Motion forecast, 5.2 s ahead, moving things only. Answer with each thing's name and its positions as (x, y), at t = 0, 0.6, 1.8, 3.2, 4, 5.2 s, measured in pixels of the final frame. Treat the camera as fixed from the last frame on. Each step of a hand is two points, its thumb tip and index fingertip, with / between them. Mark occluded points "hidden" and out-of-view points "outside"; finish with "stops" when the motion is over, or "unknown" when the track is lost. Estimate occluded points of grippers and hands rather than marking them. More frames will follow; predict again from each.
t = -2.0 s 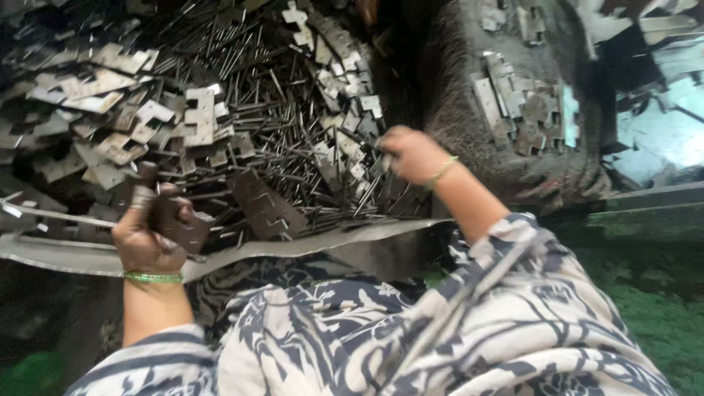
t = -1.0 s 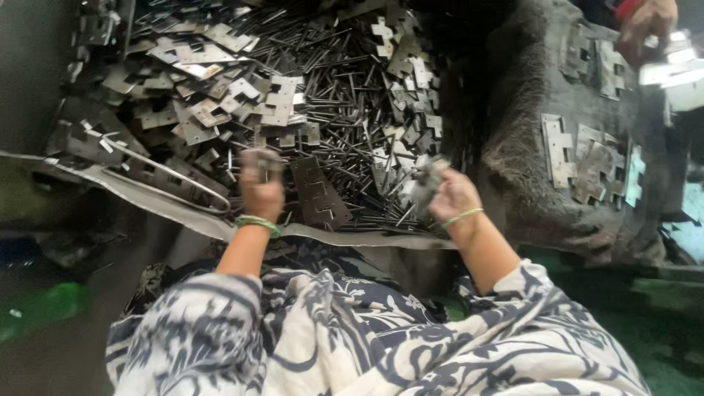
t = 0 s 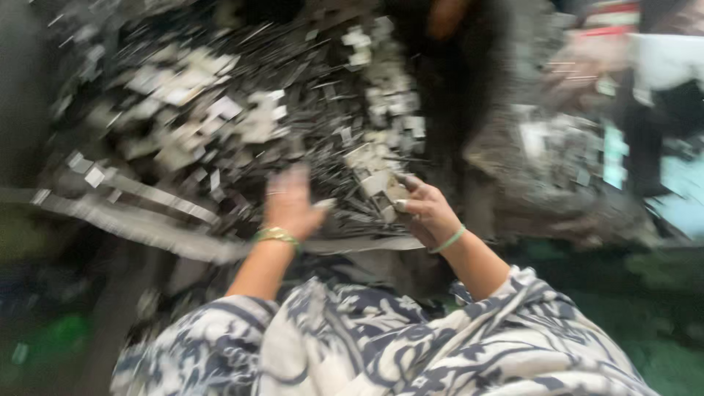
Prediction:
notched metal hinge leaf: (374, 187) (523, 118) hidden hidden hidden hidden
notched metal hinge leaf: (386, 185) (526, 118) hidden hidden hidden hidden
dark metal hinge leaf: hidden (295, 207) (267, 187) (416, 156) hidden hidden
notched metal hinge leaf: hidden hidden (387, 164) (426, 154) hidden hidden
dark metal hinge leaf: hidden hidden hidden hidden (243, 185) (320, 174)
left hand: (331, 205)/(306, 166) (280, 204)/(271, 186) (280, 193)/(272, 178) (322, 205)/(296, 166) (256, 207)/(252, 164) (306, 177)/(312, 166)
right hand: (399, 205)/(387, 176) (510, 145)/(523, 105) (393, 160)/(388, 147) (439, 173)/(433, 149) (385, 180)/(386, 145) (413, 184)/(413, 156)

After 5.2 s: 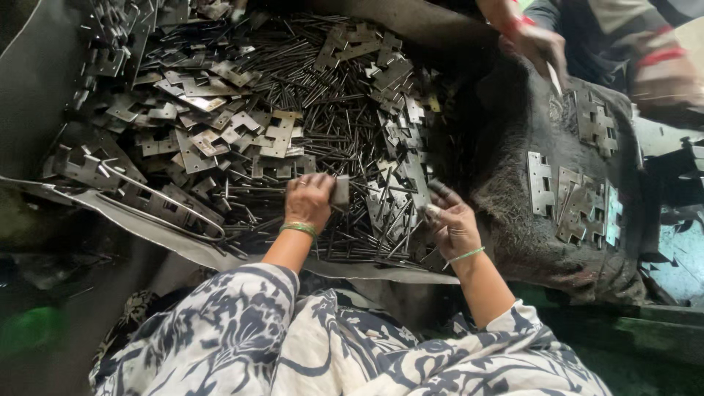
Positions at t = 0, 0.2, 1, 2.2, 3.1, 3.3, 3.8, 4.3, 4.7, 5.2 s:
dark metal hinge leaf: (339, 190) (288, 167) (401, 203) hidden hidden hidden hidden hidden hidden hidden
notched metal hinge leaf: (419, 185) (420, 191) (412, 202) hidden hidden hidden hidden hidden hidden hidden
dark metal hinge leaf: hidden hidden hidden (242, 175) (325, 215) (292, 206) (341, 210) (386, 209) (399, 186) (541, 164)
notched metal hinge leaf: hidden hidden hidden hidden (463, 202) (415, 211) (354, 212) (399, 204) (411, 186) (544, 165)
left hand: (325, 191)/(332, 181) (311, 167)/(308, 160) (265, 175)/(250, 165) (255, 196)/(247, 160) (318, 212)/(319, 198) (301, 193)/(312, 193) (351, 221)/(340, 200) (229, 233)/(236, 211) (250, 230)/(235, 214) (238, 207)/(251, 198)
right hand: (429, 210)/(430, 184) (423, 215)/(422, 192) (425, 225)/(422, 197) (426, 230)/(421, 204) (469, 180)/(464, 178) (418, 213)/(411, 177) (371, 238)/(354, 202) (410, 224)/(398, 195) (419, 208)/(413, 177) (533, 185)/(549, 152)

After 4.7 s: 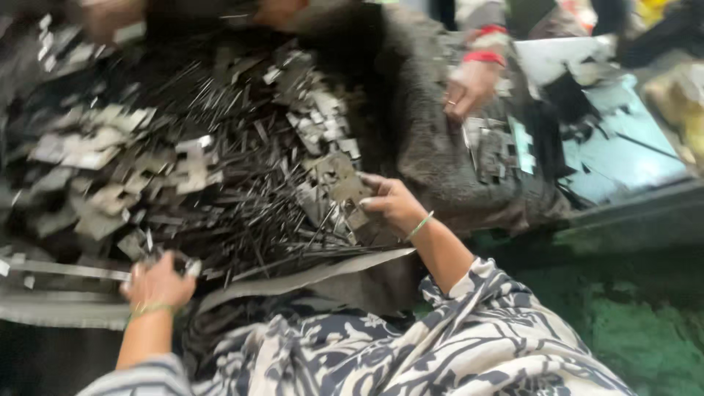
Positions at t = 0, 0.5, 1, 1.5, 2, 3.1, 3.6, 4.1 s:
dark metal hinge leaf: (336, 187) (463, 132) hidden hidden hidden hidden hidden hidden
notched metal hinge leaf: (348, 184) (466, 132) hidden hidden hidden hidden hidden hidden
notched metal hinge leaf: hidden hidden (174, 227) (242, 228) (293, 248) (310, 210) (472, 115) hidden
notched metal hinge leaf: hidden hidden hidden hidden (382, 180) (320, 202) (474, 114) hidden
left hand: (198, 269)/(176, 257) (175, 250)/(187, 237) (118, 226)/(124, 219) (248, 236)/(243, 203) (272, 259)/(281, 242) (272, 251)/(273, 224) (40, 337)/(31, 323) (62, 394)/(58, 375)
right hand: (360, 204)/(347, 174) (462, 153)/(467, 118) (359, 214)/(339, 194) (370, 216)/(354, 201) (382, 180)/(378, 174) (347, 219)/(333, 191) (466, 130)/(466, 115) (151, 239)/(108, 228)

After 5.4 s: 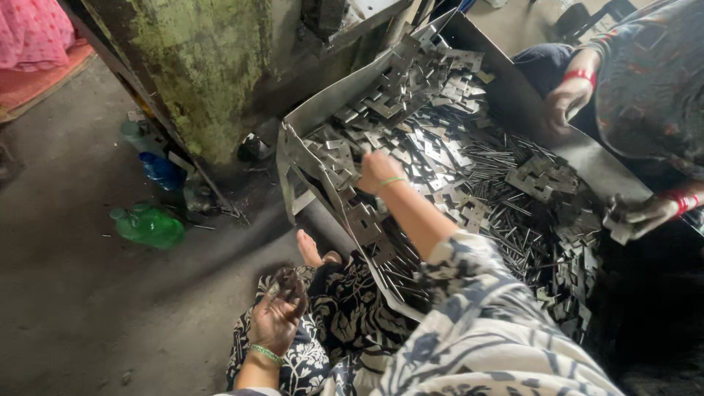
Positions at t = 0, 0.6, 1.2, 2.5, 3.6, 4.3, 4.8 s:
U-shaped metal wire hook: (363, 220) (433, 229) (512, 238) (453, 287) (618, 365) (593, 347) (575, 360)
left hand: (273, 288)/(286, 279) (263, 283)/(271, 272) (413, 274)/(418, 249) (416, 301)/(415, 240) (411, 284)/(408, 244) (416, 284)/(413, 249) (420, 285)/(416, 255)
right hand: (371, 179)/(373, 157) (440, 233)/(431, 206) (508, 289)/(531, 257) (479, 340)/(496, 298) (579, 367)/(621, 393) (582, 365)/(591, 371) outside

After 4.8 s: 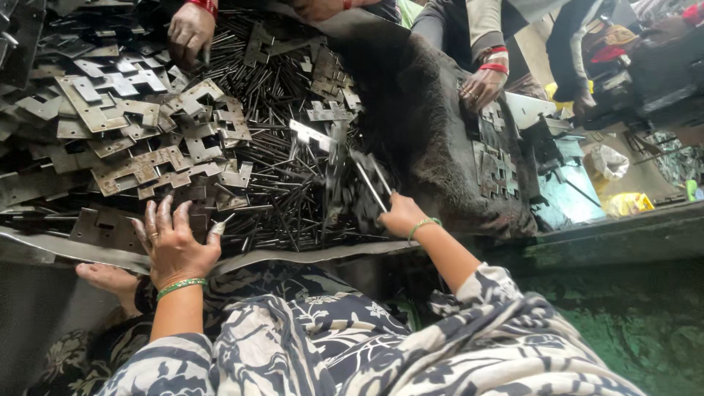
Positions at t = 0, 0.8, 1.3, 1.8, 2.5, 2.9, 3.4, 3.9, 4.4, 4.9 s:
U-shaped metal wire hook: (372, 184) (189, 153) (81, 200) stops
notched metal hinge leaf: hidden hidden hidden hidden hidden (186, 190) (256, 203) (290, 223) (479, 148) (461, 158)
shiny metal hinge leaf: hidden hidden hidden hidden hidden (348, 206) (363, 202) (310, 236) (485, 147) (469, 160)
left hand: (217, 228)/(187, 204) (215, 237)/(197, 214) (200, 237)/(187, 209) (182, 226)/(181, 207) (230, 242)/(223, 228) (210, 201)/(196, 184) (234, 215)/(242, 204) (286, 212)/(299, 213) (183, 217)/(163, 196) (184, 212)/(169, 206)
right hand: (383, 218)/(392, 206) (237, 204)/(235, 152) (373, 224)/(364, 194) (330, 217)/(320, 188) (349, 232)/(347, 219) (360, 239)/(345, 209) (369, 216)/(361, 199) (314, 252)/(302, 220) (457, 164)/(469, 140) (365, 209)/(357, 191)

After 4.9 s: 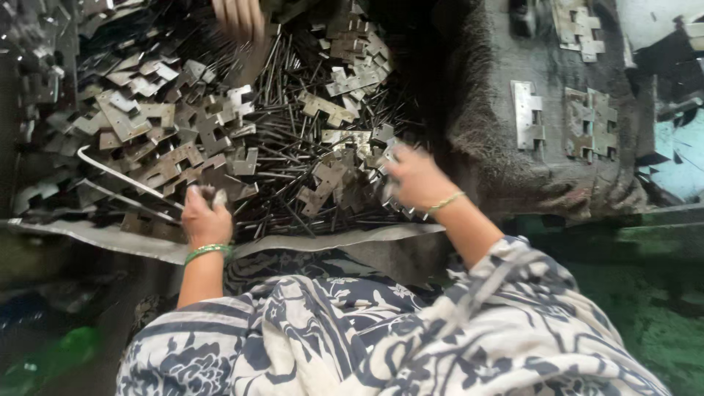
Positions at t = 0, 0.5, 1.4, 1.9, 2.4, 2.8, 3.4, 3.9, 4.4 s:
notched metal hinge leaf: (209, 196) (172, 184) (273, 208) (376, 169) (552, 87) hidden hidden hidden hidden
dark metal hinge leaf: hidden (384, 186) (360, 177) (389, 168) (555, 87) hidden hidden hidden hidden
notched metal hinge leaf: hidden hidden hidden hidden hidden hidden (245, 181) (163, 189) (248, 191)
left hand: (223, 195)/(210, 191) (197, 179)/(193, 171) (279, 199)/(281, 193) (291, 209)/(280, 187) (251, 209)/(244, 191) (221, 172)/(221, 159) (231, 192)/(221, 174) (194, 196)/(180, 164) (233, 206)/(236, 195)
right hand: (398, 184)/(389, 164) (391, 197)/(377, 182) (366, 188)/(360, 153) (398, 176)/(393, 148) (541, 120)/(550, 97) (433, 154)/(424, 128) (342, 182)/(324, 174) (332, 188)/(302, 176) (376, 171)/(350, 145)

